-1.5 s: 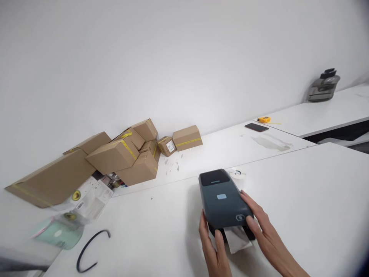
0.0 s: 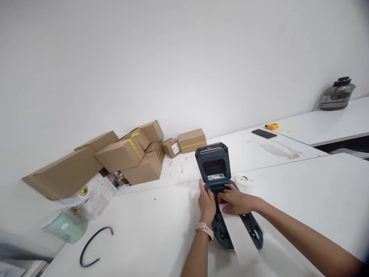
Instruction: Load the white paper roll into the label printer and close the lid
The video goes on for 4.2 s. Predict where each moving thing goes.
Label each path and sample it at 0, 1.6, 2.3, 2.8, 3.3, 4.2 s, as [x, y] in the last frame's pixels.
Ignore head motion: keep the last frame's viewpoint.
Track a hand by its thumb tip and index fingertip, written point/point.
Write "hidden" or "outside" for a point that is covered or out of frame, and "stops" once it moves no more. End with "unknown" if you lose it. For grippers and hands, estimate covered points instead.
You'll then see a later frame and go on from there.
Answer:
dark teal label printer with hinged lid: [222, 192] [224, 203] [222, 189] [222, 189] [226, 193] [229, 209]
large white paper roll: [244, 185] [231, 188] [223, 201] [225, 201] [225, 201] hidden
small white paper roll: [227, 209] hidden hidden [261, 204] stops
left hand: [208, 191]/[201, 180] [208, 191]/[204, 183] [208, 191]/[207, 184] [216, 208]/[205, 202] [236, 242]/[247, 258] [243, 262]/[249, 275]
right hand: [225, 209]/[220, 206] [241, 199]/[227, 186] [225, 211]/[216, 196] [223, 154]/[220, 154] [222, 149]/[212, 152] [251, 232]/[238, 218]

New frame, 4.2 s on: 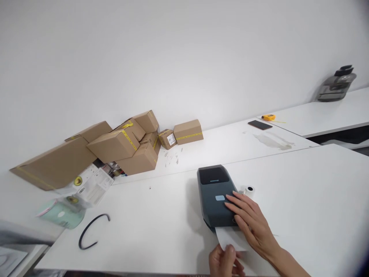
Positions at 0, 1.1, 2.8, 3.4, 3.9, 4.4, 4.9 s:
left hand: [228, 243]/[233, 253] [220, 222]/[222, 203] [213, 230]/[217, 236] [205, 208]/[193, 201] [205, 217]/[194, 212] [224, 231]/[232, 242] [202, 231]/[204, 230]
right hand: [237, 216]/[226, 205] [239, 225]/[227, 210] [242, 215]/[231, 201] [242, 210]/[243, 194] [244, 211]/[242, 194] [240, 221]/[230, 204] [227, 216]/[218, 203]

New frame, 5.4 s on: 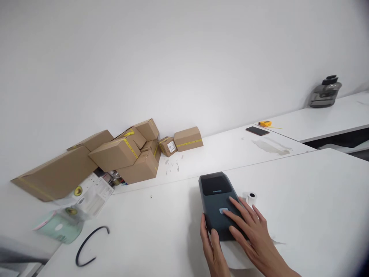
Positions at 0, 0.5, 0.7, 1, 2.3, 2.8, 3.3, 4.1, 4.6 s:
dark teal label printer with hinged lid: [221, 205] [223, 207] [222, 206] [220, 198] [215, 187] [216, 186] [218, 196] stops
large white paper roll: hidden hidden hidden [219, 200] [216, 198] [218, 199] [225, 191] [235, 176] [235, 176]
left hand: [209, 228]/[203, 217] [208, 229]/[202, 218] [206, 229]/[201, 216] [185, 196]/[191, 188] [203, 188]/[194, 181] [202, 188]/[193, 184] [203, 187]/[194, 184] stops
right hand: [233, 227]/[224, 211] [244, 232]/[243, 208] [246, 231]/[243, 208] [229, 190]/[228, 169] [215, 207]/[205, 191] [224, 208]/[209, 195] unknown

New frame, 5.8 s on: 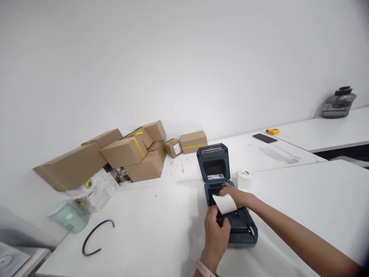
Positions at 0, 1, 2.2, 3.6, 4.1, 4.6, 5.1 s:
dark teal label printer with hinged lid: [222, 192] [224, 195] [227, 207] [225, 205] [227, 198] [223, 194] [222, 193]
left hand: [223, 220]/[226, 209] [237, 252]/[246, 252] [242, 252]/[227, 224] [220, 235]/[207, 217] [201, 211]/[194, 199] [214, 194]/[211, 189] [214, 193]/[205, 185]

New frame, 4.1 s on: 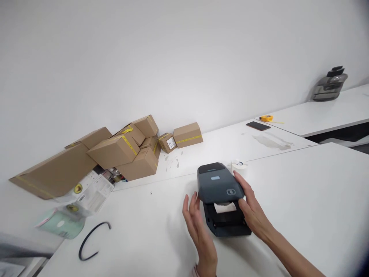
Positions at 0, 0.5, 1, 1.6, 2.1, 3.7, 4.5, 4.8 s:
dark teal label printer with hinged lid: [221, 194] [217, 188] [216, 187] [216, 187] [215, 186] [217, 191] [216, 183] [215, 183]
large white paper roll: [239, 168] [239, 168] [239, 168] [239, 168] [239, 168] [233, 180] [217, 194] [216, 193]
small white paper roll: [224, 206] [224, 206] [221, 200] [219, 201] [218, 196] hidden hidden hidden
left hand: [194, 210]/[188, 197] [209, 188]/[206, 183] [208, 187]/[199, 180] [203, 187]/[195, 178] [203, 187]/[195, 178] [203, 186]/[204, 182] stops
right hand: [237, 195]/[235, 175] [210, 140]/[214, 131] [214, 181]/[211, 184] [214, 194]/[217, 196] [220, 199]/[216, 197] [242, 198]/[224, 184] [217, 204]/[207, 186] [213, 200]/[206, 186]

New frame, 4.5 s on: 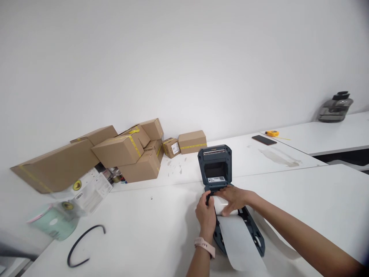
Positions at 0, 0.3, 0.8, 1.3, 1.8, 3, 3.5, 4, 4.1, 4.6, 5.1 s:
dark teal label printer with hinged lid: [224, 194] [223, 194] [224, 194] [232, 214] [231, 215] [230, 214] [230, 214] [230, 214] [230, 214] [230, 214] [233, 214]
left hand: [210, 198]/[211, 192] [210, 198]/[211, 192] [211, 197]/[211, 192] [198, 221]/[195, 213] [218, 223]/[204, 214] [241, 265]/outside [242, 253]/outside [216, 244]/[202, 225] [220, 240]/[200, 221] [224, 238]/[202, 222] [218, 228]/[203, 214]
right hand: [225, 217]/[213, 196] [222, 212]/[213, 196] [225, 143]/[217, 144] [256, 221]/[246, 223] [254, 228]/[255, 212] [257, 246]/[245, 222] [255, 246]/[245, 221] [243, 239]/[233, 220] [242, 238]/[232, 221] [247, 239]/[238, 220] [263, 229]/[248, 207]

